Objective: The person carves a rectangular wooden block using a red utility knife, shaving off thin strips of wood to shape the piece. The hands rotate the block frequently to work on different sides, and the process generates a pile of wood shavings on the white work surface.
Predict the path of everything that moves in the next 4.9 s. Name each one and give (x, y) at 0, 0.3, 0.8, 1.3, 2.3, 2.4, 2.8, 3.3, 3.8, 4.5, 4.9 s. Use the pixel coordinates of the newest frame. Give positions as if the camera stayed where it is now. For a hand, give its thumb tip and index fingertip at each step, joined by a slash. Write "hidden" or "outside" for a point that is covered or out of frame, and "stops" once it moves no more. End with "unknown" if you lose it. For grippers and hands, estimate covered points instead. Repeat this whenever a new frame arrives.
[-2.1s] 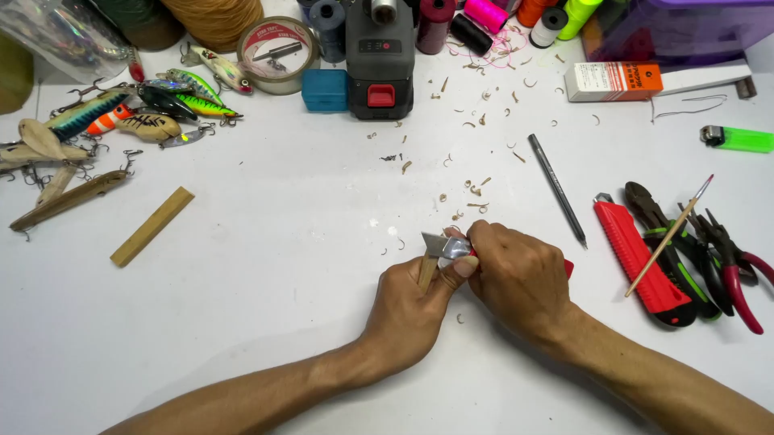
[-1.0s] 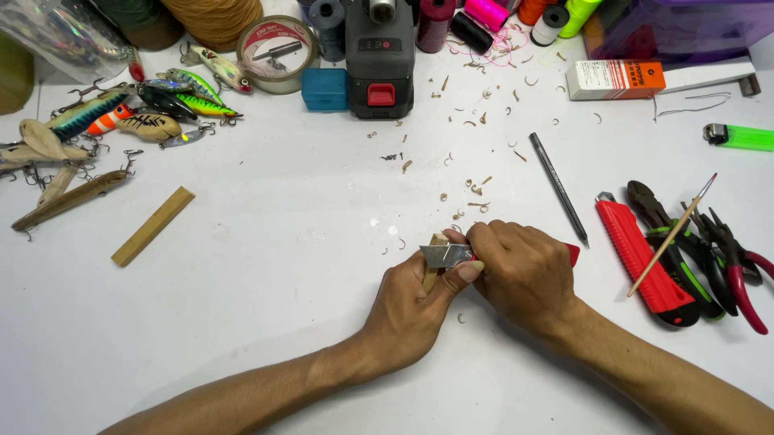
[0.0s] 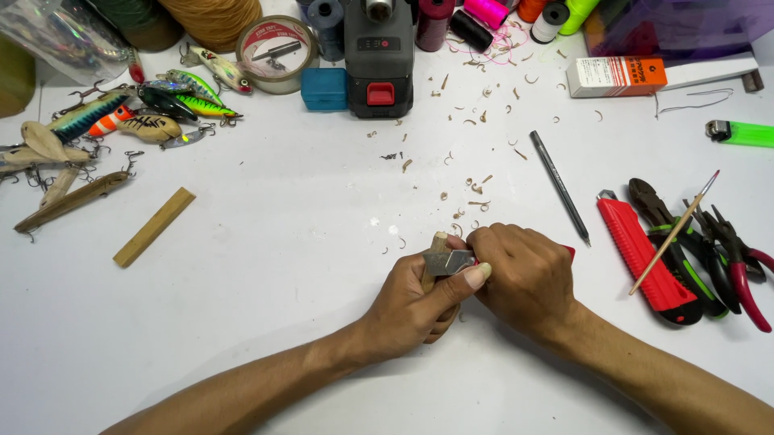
rectangular wooden block: (433, 265) (431, 268) (426, 269) (424, 270) (404, 262) (402, 259) (425, 220) (466, 263) (472, 262) (467, 317) (455, 291)
red utility knife with metal tip: (499, 259) (498, 259) (498, 259) (495, 262) (524, 219) (526, 218) (536, 220) (564, 289) (577, 299) (575, 306) (579, 284)
left hand: (480, 273)/(441, 297) (480, 268)/(442, 300) (475, 264)/(473, 272) (474, 267)/(469, 275) (361, 188)/(429, 279) (362, 183)/(427, 271) (425, 217)/(429, 245) (463, 259)/(468, 259) (448, 256)/(461, 266) (479, 306)/(490, 325) (461, 281)/(486, 293)
right hand: (460, 235)/(489, 260) (459, 235)/(488, 258) (454, 234)/(488, 261) (467, 245)/(489, 265) (472, 212)/(504, 195) (471, 213)/(503, 197) (504, 219)/(511, 214) (502, 287)/(492, 275) (521, 290)/(505, 268) (523, 299)/(503, 284) (568, 269)/(528, 254)

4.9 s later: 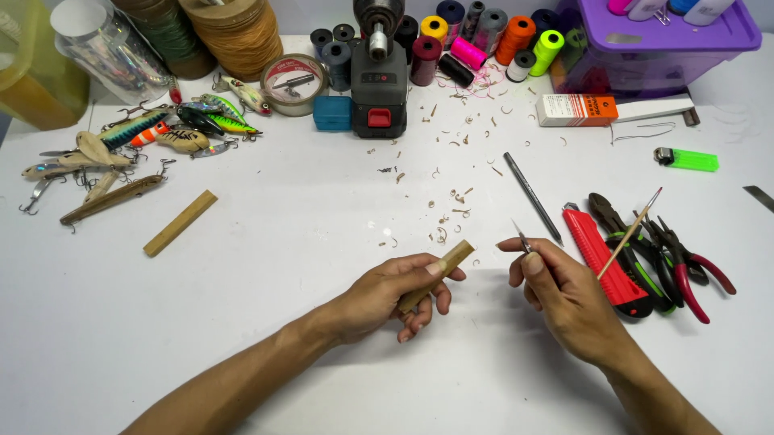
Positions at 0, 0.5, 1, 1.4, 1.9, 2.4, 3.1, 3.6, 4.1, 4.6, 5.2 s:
rectangular wooden block: (437, 275) (420, 256) (418, 256) (415, 247) (411, 236) (409, 235) (433, 248) (453, 267) (461, 297) (461, 297) (437, 273)
red utility knife with metal tip: (539, 272) (526, 275) (517, 279) (517, 279) (518, 280) (517, 280) (545, 285) (548, 286) (542, 285) (536, 283) (500, 300)
left hand: (441, 265)/(463, 279) (396, 217)/(449, 255) (381, 214)/(447, 253) (412, 234)/(436, 245) (404, 222)/(430, 226) (411, 224)/(415, 232) (428, 253)/(439, 237) (446, 285)/(448, 261) (454, 292)/(461, 280) (462, 308)/(478, 303) (453, 324)/(466, 261)
right hand: (529, 258)/(500, 250) (496, 274)/(503, 255) (484, 284)/(488, 255) (482, 284)/(488, 256) (480, 286)/(488, 257) (478, 288)/(486, 260) (503, 286)/(502, 258) (510, 276)/(498, 261) (507, 269)/(490, 262) (503, 270)/(488, 265) (468, 303)/(469, 278)

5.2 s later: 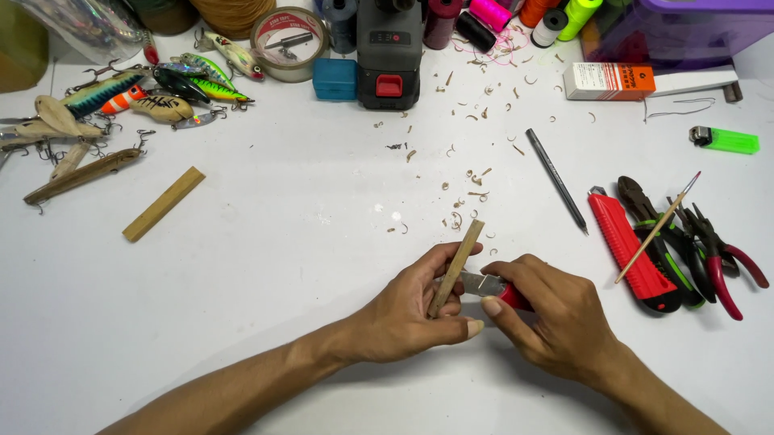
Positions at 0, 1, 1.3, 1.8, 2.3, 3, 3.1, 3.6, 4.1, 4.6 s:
left hand: (476, 327)/(489, 254) (486, 321)/(487, 253) (486, 318)/(475, 221) (484, 306)/(475, 219) (477, 294)/(476, 217) (477, 288)/(476, 221) (479, 291)/(479, 218) (477, 289)/(477, 222) (476, 283)/(477, 222) (478, 283)/(479, 219)
right hand: (489, 300)/(489, 272) (474, 306)/(486, 285) (474, 306)/(488, 286) (476, 297)/(487, 278) (478, 303)/(473, 264) (482, 294)/(481, 266) (482, 298)/(481, 269) (478, 296)/(476, 271) (477, 289)/(477, 269) (479, 295)/(478, 264)

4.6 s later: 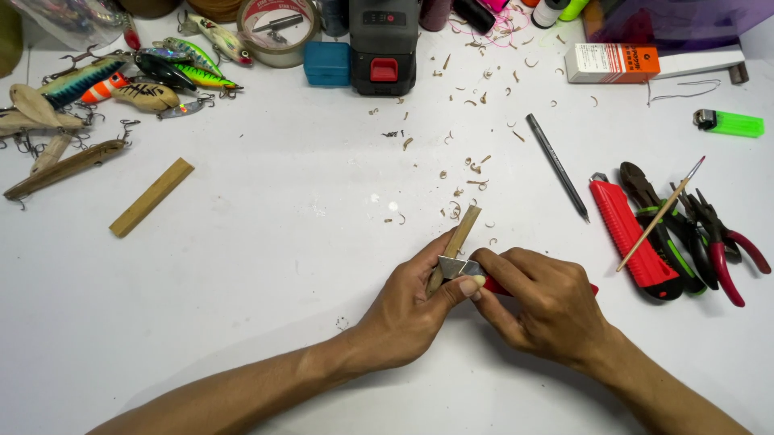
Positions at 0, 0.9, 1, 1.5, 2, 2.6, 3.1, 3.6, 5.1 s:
rectangular wooden block: (453, 249) (445, 252) (445, 251) (444, 250) (449, 255) (446, 258) (442, 258) (446, 258) (439, 263)
left hand: (478, 275)/(479, 208) (474, 263)/(470, 276) (470, 263)/(469, 277) (472, 258)/(473, 265) (477, 276)/(470, 272) (471, 277)/(462, 276) (472, 273)/(474, 250) (477, 279)/(475, 244) (470, 269)/(436, 292)
right hand: (478, 286)/(477, 255) (468, 272)/(478, 253) (469, 271)/(479, 251) (471, 267)/(477, 249) (481, 271)/(486, 251) (471, 277)/(480, 257) (472, 272)/(481, 258) (471, 278)/(481, 256) (470, 270)/(485, 250)

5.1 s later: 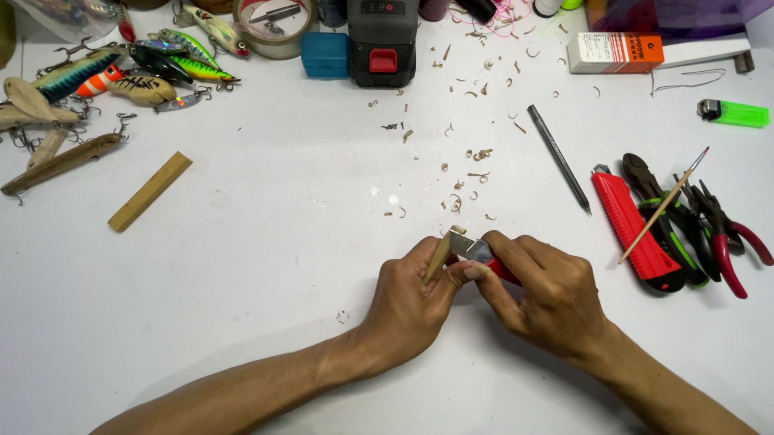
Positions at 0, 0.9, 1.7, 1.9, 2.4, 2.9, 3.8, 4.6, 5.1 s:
rectangular wooden block: (440, 256) (444, 246) stops
red utility knife with metal tip: (518, 268) (537, 250) (524, 266) (518, 269) (516, 274) (518, 270) stops
left hand: (471, 263)/(437, 285) (488, 287)/(474, 237) (461, 276)/(466, 217) (473, 311)/(470, 225) (477, 303)/(472, 235) (480, 284)/(476, 241) (459, 268)/(461, 235) (463, 269)/(463, 241) (475, 260)/(465, 261)
right hand: (471, 264)/(486, 243) (507, 239)/(512, 225) (480, 272)/(486, 244) (470, 278)/(478, 251) (470, 282)/(476, 255) (472, 270)/(483, 256) (472, 269)/(475, 246) (474, 269)/(478, 245) (476, 263)/(486, 242)

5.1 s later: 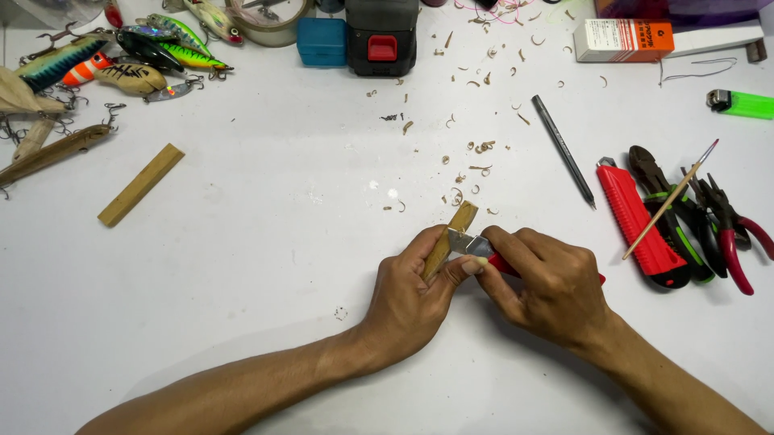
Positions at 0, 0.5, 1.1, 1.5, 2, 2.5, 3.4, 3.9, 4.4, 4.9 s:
rectangular wooden block: (449, 240) (446, 241) (448, 241) (448, 224) (454, 232) stops
left hand: (477, 257)/(466, 258) (477, 253)/(450, 268) (489, 256)/(455, 270) (502, 308)/(468, 216) (501, 302)/(486, 224) (472, 263)/(474, 220) (477, 264)/(478, 225) (478, 259)/(479, 232) (479, 262)/(475, 225) (479, 261)/(474, 235)
right hand: (477, 259)/(488, 238) (477, 256)/(492, 236) (493, 242)/(501, 227) (499, 249)/(502, 233) (475, 275)/(482, 253) (481, 275)/(476, 234) (482, 273)/(477, 245) (481, 269)/(478, 242) stops

